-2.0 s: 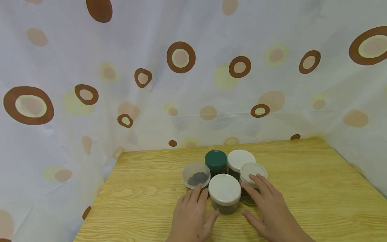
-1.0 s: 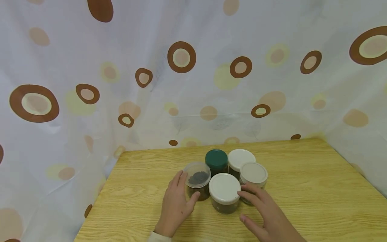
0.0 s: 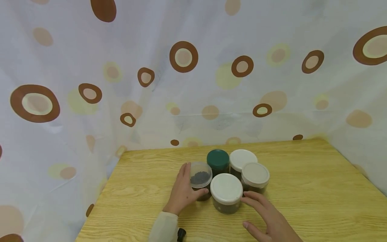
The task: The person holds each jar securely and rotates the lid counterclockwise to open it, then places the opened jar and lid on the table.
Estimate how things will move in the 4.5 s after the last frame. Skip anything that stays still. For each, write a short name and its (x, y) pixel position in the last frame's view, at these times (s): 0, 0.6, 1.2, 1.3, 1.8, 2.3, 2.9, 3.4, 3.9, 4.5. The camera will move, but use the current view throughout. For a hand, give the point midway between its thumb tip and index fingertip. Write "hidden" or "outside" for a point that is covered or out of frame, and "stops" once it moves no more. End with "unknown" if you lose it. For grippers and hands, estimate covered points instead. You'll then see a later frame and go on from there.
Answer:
clear plastic jar of dark beans: (201, 185) (201, 185) (200, 186) (199, 186) (194, 186) (190, 186) (199, 191) (217, 203) (227, 209) (226, 209)
translucent plastic lid: (199, 174) (199, 174) (198, 175) (198, 176) (193, 175) (189, 176) (199, 181) (222, 196) (234, 201) (237, 200)
left hand: (203, 172) (203, 172) (201, 172) (201, 173) (196, 173) (193, 173) (202, 179) (225, 193) (235, 196) (231, 199)
right hand: (242, 206) (242, 205) (244, 205) (244, 204) (244, 202) (243, 195) (242, 193) (240, 192) (233, 197) (236, 193)

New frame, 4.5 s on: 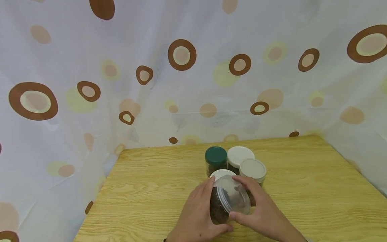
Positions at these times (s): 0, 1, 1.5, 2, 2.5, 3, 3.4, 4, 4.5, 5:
clear plastic jar of dark beans: (223, 205) (222, 209) (220, 210) (219, 213) (220, 213) (220, 211) (220, 213) stops
translucent plastic lid: (234, 196) (234, 200) (233, 200) (232, 203) (233, 203) (231, 201) (232, 203) (232, 206) (232, 207) (234, 209)
left hand: (228, 195) (227, 201) (227, 202) (226, 203) (227, 203) (226, 202) (227, 204) (226, 207) stops
right hand: (233, 190) (230, 193) (229, 195) (231, 201) (232, 200) (236, 191) (233, 196) (233, 204) (237, 192) (239, 195)

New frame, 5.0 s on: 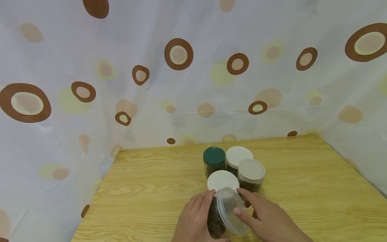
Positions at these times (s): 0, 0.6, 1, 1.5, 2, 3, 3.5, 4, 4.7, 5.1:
right hand: (237, 196) (234, 199) (232, 203) (232, 206) (233, 199) (229, 205) (227, 204) (232, 198) (229, 204) (228, 208)

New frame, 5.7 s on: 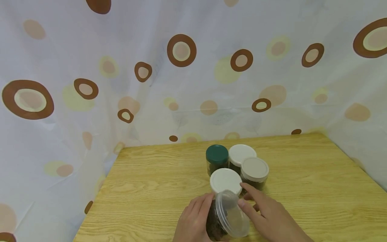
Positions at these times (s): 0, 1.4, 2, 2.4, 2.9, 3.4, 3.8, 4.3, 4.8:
clear plastic jar of dark beans: (217, 220) (218, 223) (219, 222) (220, 222) (218, 220) (219, 220) (218, 221) (208, 208) (180, 187)
left hand: (226, 212) (227, 214) (229, 214) (230, 213) (227, 213) (229, 213) (228, 212) (213, 200) (183, 180)
right hand: (240, 191) (230, 209) (240, 196) (236, 200) (231, 205) (232, 207) (233, 206) (237, 205) (239, 207)

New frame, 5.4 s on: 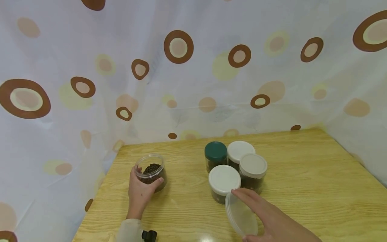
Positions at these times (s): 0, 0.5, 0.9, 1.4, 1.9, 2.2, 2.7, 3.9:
translucent plastic lid: (241, 216) (245, 217) (245, 218) (249, 215) (289, 180) (298, 171) (295, 166) (296, 169)
left hand: (156, 168) (153, 168) (152, 172) (147, 175) (164, 176) (172, 182) (177, 188) (185, 192)
right hand: (239, 207) (242, 205) (241, 209) (247, 208) (285, 175) (294, 167) stops

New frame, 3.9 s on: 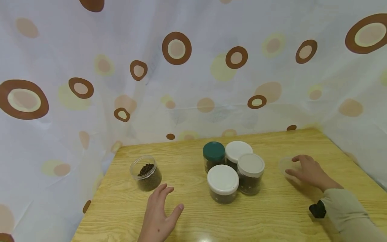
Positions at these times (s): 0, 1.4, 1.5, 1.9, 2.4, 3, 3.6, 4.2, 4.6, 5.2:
wide jar with white lid: (223, 184) (223, 184) (223, 184) (223, 184) (224, 184) (224, 184) (224, 184) (219, 182) (218, 189) (225, 199)
left hand: (184, 192) (204, 182) (208, 181) (223, 181) (228, 182) (228, 176) (226, 175) (219, 170) (220, 175) (229, 190)
right hand: (290, 164) (259, 191) (257, 193) (253, 196) (253, 197) (251, 200) (253, 200) (255, 201) (255, 199) (242, 198)

